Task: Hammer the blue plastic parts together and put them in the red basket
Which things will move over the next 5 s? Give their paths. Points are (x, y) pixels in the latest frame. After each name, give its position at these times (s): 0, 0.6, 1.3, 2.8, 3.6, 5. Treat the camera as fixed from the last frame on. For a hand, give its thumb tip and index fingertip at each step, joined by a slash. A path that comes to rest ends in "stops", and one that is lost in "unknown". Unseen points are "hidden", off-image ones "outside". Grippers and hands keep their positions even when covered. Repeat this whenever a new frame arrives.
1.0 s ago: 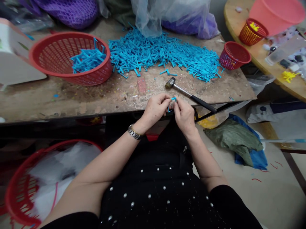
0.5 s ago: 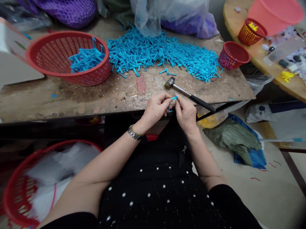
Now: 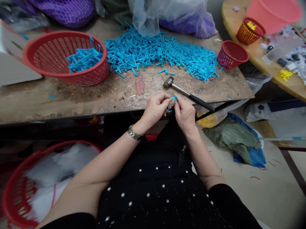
small mallet with black grip: (188, 95) (188, 95) (188, 95) (188, 95) (188, 95) (182, 98)
blue plastic part assembly: (172, 102) (173, 103) (174, 102) (173, 103) (170, 95) (162, 91)
left hand: (171, 100)/(171, 103) (172, 101)/(173, 105) (176, 101)/(174, 102) (173, 101)/(172, 106) (164, 95)/(165, 98) (159, 88)/(160, 92)
right hand: (176, 101)/(172, 96) (176, 102)/(171, 98) (179, 102)/(174, 94) (176, 104)/(172, 97) (174, 97)/(172, 92) (183, 102)/(179, 94)

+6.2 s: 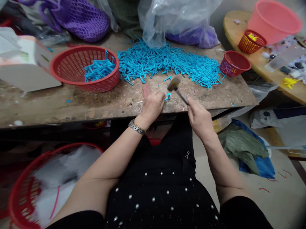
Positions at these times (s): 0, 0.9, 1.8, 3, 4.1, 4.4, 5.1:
blue plastic part assembly: hidden hidden (155, 86) (163, 91) (158, 90) (159, 93) (167, 100)
small blue plastic stick: hidden hidden hidden hidden hidden (167, 89) (171, 104)
left hand: (163, 97)/(165, 101) (130, 64)/(133, 69) (155, 88)/(157, 89) (165, 88)/(162, 94) (160, 86)/(157, 91) (161, 90)/(159, 91) (168, 98)/(166, 100)
right hand: (190, 106)/(186, 96) (188, 101)/(186, 99) (179, 80)/(176, 82) (194, 81)/(190, 82) (168, 78)/(167, 79) (170, 85)/(174, 88) (171, 102)/(173, 105)

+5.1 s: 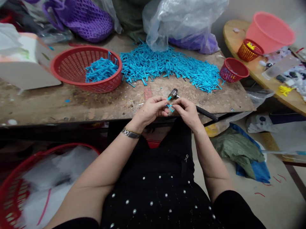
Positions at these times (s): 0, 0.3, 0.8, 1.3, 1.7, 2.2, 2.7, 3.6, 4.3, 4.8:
small mallet with black grip: (193, 106) (193, 106) (193, 106) (193, 106) (193, 106) (193, 106) (193, 106) (191, 105) (187, 107) (199, 97)
blue plastic part assembly: (169, 103) (168, 103) (171, 102) (172, 102) (172, 103) (172, 106) (176, 100) (166, 96) (168, 97) (168, 97)
small blue plastic stick: (172, 107) (171, 108) (177, 98) hidden hidden hidden (180, 101) hidden hidden hidden
left hand: (170, 102)/(168, 103) (170, 101)/(168, 103) (172, 101)/(170, 104) (174, 102)/(172, 106) (174, 102)/(172, 108) (172, 105)/(172, 110) (175, 107)/(174, 112) (163, 96)/(159, 101) (166, 97)/(165, 100) (164, 97)/(164, 101)
right hand: (173, 105)/(174, 108) (174, 108)/(169, 108) (182, 105)/(175, 99) (181, 106)/(174, 99) (180, 108)/(173, 100) (179, 110)/(172, 103) (180, 107)/(180, 100) (190, 104)/(188, 104) (187, 107)/(181, 103) (199, 103)/(192, 89)

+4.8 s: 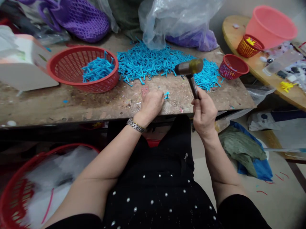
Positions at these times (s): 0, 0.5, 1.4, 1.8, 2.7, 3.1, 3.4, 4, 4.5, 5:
small mallet with black grip: (196, 94) (187, 101) stops
blue plastic part assembly: (166, 95) (167, 96) (114, 54) hidden hidden hidden hidden hidden hidden hidden
blue plastic part assembly: hidden hidden hidden hidden (146, 82) (146, 86) (148, 90) (153, 95) (156, 99) (160, 96)
left hand: (162, 95)/(162, 100) (162, 96)/(162, 100) (112, 62)/(116, 66) (133, 68)/(134, 63) (142, 80)/(144, 82) (144, 82)/(143, 83) (148, 86)/(145, 88) (152, 95)/(153, 97) (153, 98)/(153, 101) (158, 97)/(157, 96)
right hand: (196, 101)/(189, 87) (188, 103)/(181, 95) (185, 101)/(183, 99) (184, 100)/(182, 98) (183, 101)/(179, 97) (165, 96)/(163, 91) (155, 94)/(153, 89) (157, 95)/(154, 96) (162, 96)/(158, 92) (169, 98)/(170, 101)

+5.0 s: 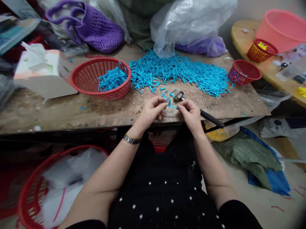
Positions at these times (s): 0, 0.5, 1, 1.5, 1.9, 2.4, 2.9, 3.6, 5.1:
blue plastic part assembly: (170, 104) (175, 101) (174, 101) (175, 103) (176, 105) (177, 105) (177, 106) (183, 109) (184, 115)
small blue plastic stick: hidden hidden hidden hidden hidden (201, 95) (206, 95) (190, 108) (189, 115)
left hand: (168, 105)/(167, 103) (179, 105)/(176, 105) (177, 102)/(174, 104) (178, 103)/(174, 104) (178, 105)/(175, 106) (179, 106)/(175, 106) (179, 106)/(176, 107) (184, 110)/(181, 110) (186, 114)/(184, 118)
right hand: (178, 105)/(179, 108) (178, 107)/(180, 111) (191, 103)/(188, 106) (206, 90)/(205, 90) (206, 88)/(203, 89) (208, 95)/(203, 95) (209, 96)/(205, 97) (194, 110)/(194, 110) (192, 120)/(186, 114)

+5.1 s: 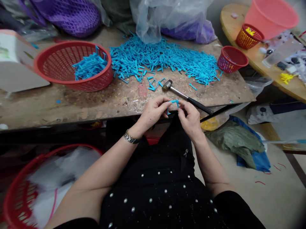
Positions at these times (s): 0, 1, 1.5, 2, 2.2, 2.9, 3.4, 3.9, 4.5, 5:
small mallet with black grip: (186, 97) (186, 97) (186, 97) (186, 97) (186, 97) (187, 98) (191, 104) (189, 111) (197, 106) (195, 105)
blue plastic part assembly: (173, 103) (173, 105) (173, 106) (174, 101) (175, 101) (169, 98) stops
left hand: (174, 102)/(172, 106) (171, 105)/(172, 108) (171, 107)/(173, 110) (172, 106)/(172, 110) (170, 103)/(170, 109) (166, 94)/(166, 98) (167, 97)/(167, 101) (165, 97)/(166, 99) (164, 98)/(166, 102) (164, 97)/(165, 99)
right hand: (181, 108)/(174, 103) (178, 110)/(173, 103) (178, 113)/(172, 106) (179, 109)/(178, 100) (177, 108)/(177, 101) (187, 100)/(186, 99) (192, 106)/(187, 104) (189, 115)/(185, 107) (197, 116)/(194, 101) (196, 109)/(193, 99)

